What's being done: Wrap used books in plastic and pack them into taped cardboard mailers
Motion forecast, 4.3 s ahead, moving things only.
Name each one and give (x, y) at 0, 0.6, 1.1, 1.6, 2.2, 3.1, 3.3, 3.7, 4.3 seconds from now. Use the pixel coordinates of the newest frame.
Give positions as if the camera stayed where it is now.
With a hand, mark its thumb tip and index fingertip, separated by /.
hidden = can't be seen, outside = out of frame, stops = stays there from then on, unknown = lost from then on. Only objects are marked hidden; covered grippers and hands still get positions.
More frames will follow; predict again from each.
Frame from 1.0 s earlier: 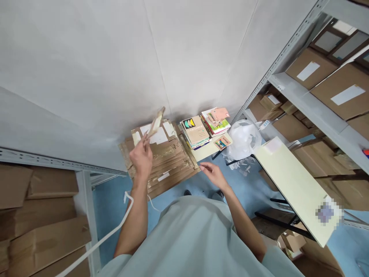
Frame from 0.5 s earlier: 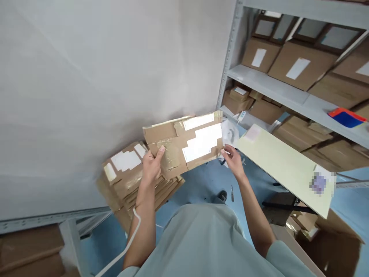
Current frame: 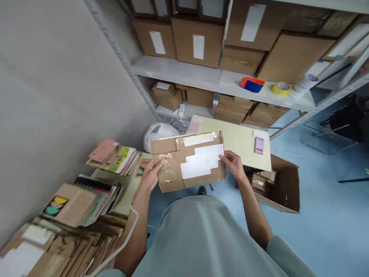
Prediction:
small cardboard mailer with white labels: (189, 161) (216, 147) (221, 133) (223, 131) (221, 140) (222, 135) (223, 137) stops
left hand: (165, 159)/(165, 158) (205, 132)/(200, 134) (212, 119)/(208, 121) unknown
right hand: (220, 155)/(220, 155) (243, 145)/(243, 149) (244, 129)/(245, 134) (245, 127)/(243, 130) (241, 134)/(238, 135) (241, 128)/(236, 131) (240, 129)/(237, 133) (237, 130)/(237, 133) (236, 132)/(237, 133)

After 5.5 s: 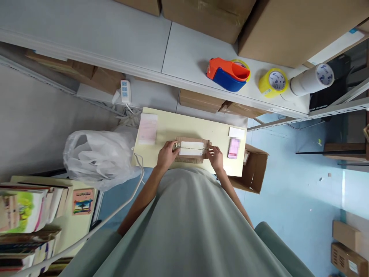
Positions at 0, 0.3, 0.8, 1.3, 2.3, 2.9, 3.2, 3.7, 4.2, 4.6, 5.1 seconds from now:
orange and blue tape dispenser: (228, 75) (228, 75) (225, 74) (213, 103) (190, 153) (184, 165) (190, 165) (176, 150) (173, 151) (178, 154) (204, 152)
left hand: (179, 148)/(178, 142) (179, 145)/(179, 138) (198, 102)/(201, 93) (173, 121)/(175, 112) (160, 153)/(164, 143) (165, 159)/(170, 162) (163, 152)/(166, 156) (174, 143)/(173, 146) (176, 149)/(175, 143) (181, 152)/(185, 141) (182, 154)/(183, 142)
right hand: (207, 151)/(206, 147) (208, 145)/(207, 141) (223, 81)/(232, 69) (207, 113)/(216, 105) (186, 166)/(195, 153) (182, 171)/(195, 171) (184, 169)/(202, 170) (172, 152)/(191, 155) (168, 153)/(187, 157) (174, 157)/(191, 158) (201, 153)/(214, 155)

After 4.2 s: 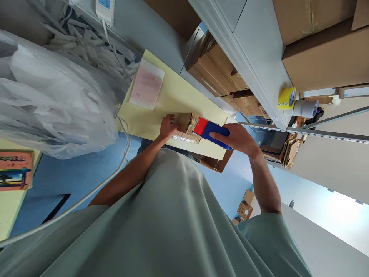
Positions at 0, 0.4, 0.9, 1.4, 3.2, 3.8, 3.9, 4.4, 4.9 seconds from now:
small cardboard mailer with white labels: (187, 128) (193, 128) (195, 130) (195, 130) (194, 130) (202, 135) stops
orange and blue tape dispenser: (211, 132) (211, 135) (218, 137) (210, 133) (213, 139) (255, 113) (268, 97) (263, 72) (263, 73)
left hand: (180, 124)/(178, 116) (189, 130)/(196, 119) (187, 132)/(191, 119) (188, 129)/(184, 116) (185, 120)/(181, 121) (244, 109)/(248, 106) (262, 104)/(264, 103) (251, 98)/(254, 98) (183, 127)/(179, 121)
right hand: (208, 132)/(222, 140) (210, 137)/(222, 142) (217, 138)/(226, 141) (213, 135)/(215, 133) (212, 142)/(212, 142) (256, 122)/(256, 120) (265, 109)/(270, 103) (261, 83)/(272, 70) (214, 132)/(215, 130)

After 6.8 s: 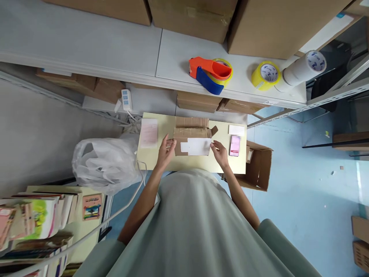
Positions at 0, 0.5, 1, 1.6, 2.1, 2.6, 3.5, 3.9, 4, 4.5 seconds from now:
small cardboard mailer with white labels: (192, 138) (191, 144) (189, 146) (190, 145) (192, 146) (197, 148) (195, 146) (197, 143) stops
pink book wrapped in white plastic: (149, 133) (149, 133) (149, 133) (149, 133) (149, 133) (149, 133) (143, 126) (159, 132) (169, 136) (194, 140)
left hand: (175, 141)/(170, 135) (174, 148)/(172, 149) (177, 156)/(169, 144) (181, 147)/(172, 139) (174, 147)/(169, 141) (175, 147)/(176, 144) (148, 137)/(148, 133) (150, 139)/(154, 136) (160, 143)/(163, 140) (183, 147)/(184, 141)
right hand: (210, 144)/(211, 141) (211, 148)/(207, 153) (204, 146)/(202, 138) (201, 144)/(202, 135) (203, 141)/(204, 136) (205, 139)/(204, 138) (200, 153)/(200, 151) (186, 148)/(186, 147) (187, 148)/(186, 145) (201, 147)/(200, 148)

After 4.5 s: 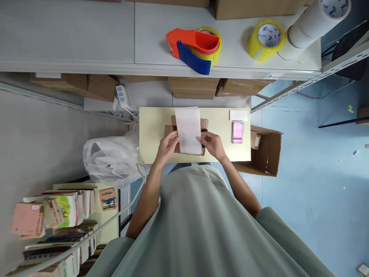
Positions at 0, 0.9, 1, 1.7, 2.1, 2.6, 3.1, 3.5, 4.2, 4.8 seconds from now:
small cardboard mailer with white labels: (203, 129) (193, 138) (194, 138) (193, 139) (192, 140) (193, 141) (192, 140) (193, 136) (194, 140) (193, 141)
pink book wrapped in white plastic: (189, 130) (184, 137) (183, 138) (183, 138) (186, 139) (193, 139) (193, 139) (193, 139) hidden hidden
left hand: (179, 138)/(180, 132) (167, 138)/(165, 133) (167, 139)/(165, 134) (167, 142)/(166, 134) (166, 143)/(164, 135) (179, 145)/(176, 137) (185, 161)/(182, 141) (179, 144)/(173, 133) (179, 144)/(179, 137) (180, 145)/(179, 139)

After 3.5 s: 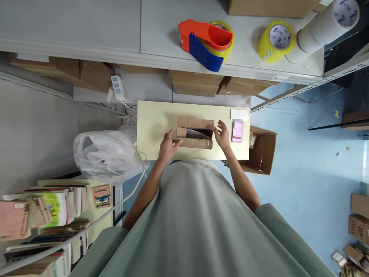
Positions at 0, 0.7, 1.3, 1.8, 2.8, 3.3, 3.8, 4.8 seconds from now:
small cardboard mailer with white labels: (194, 133) (194, 138) (194, 138) (192, 137) (192, 137) (192, 137) (192, 137) (184, 138)
orange and blue tape dispenser: (206, 44) (206, 44) (206, 44) (206, 44) (184, 123) (185, 143) (182, 153) (180, 138)
left hand: (180, 141)/(174, 129) (180, 141)/(181, 134) (181, 141)/(180, 136) (177, 88)/(180, 82) (145, 131)/(145, 121) (147, 147)/(154, 140) (152, 151)/(158, 152) (175, 136)/(176, 140)
right hand: (214, 124)/(217, 119) (209, 140)/(208, 137) (214, 140)/(209, 138) (214, 62)/(217, 44) (178, 136)/(187, 119) (181, 155)/(186, 142) (181, 164)/(184, 147) (173, 141)/(188, 143)

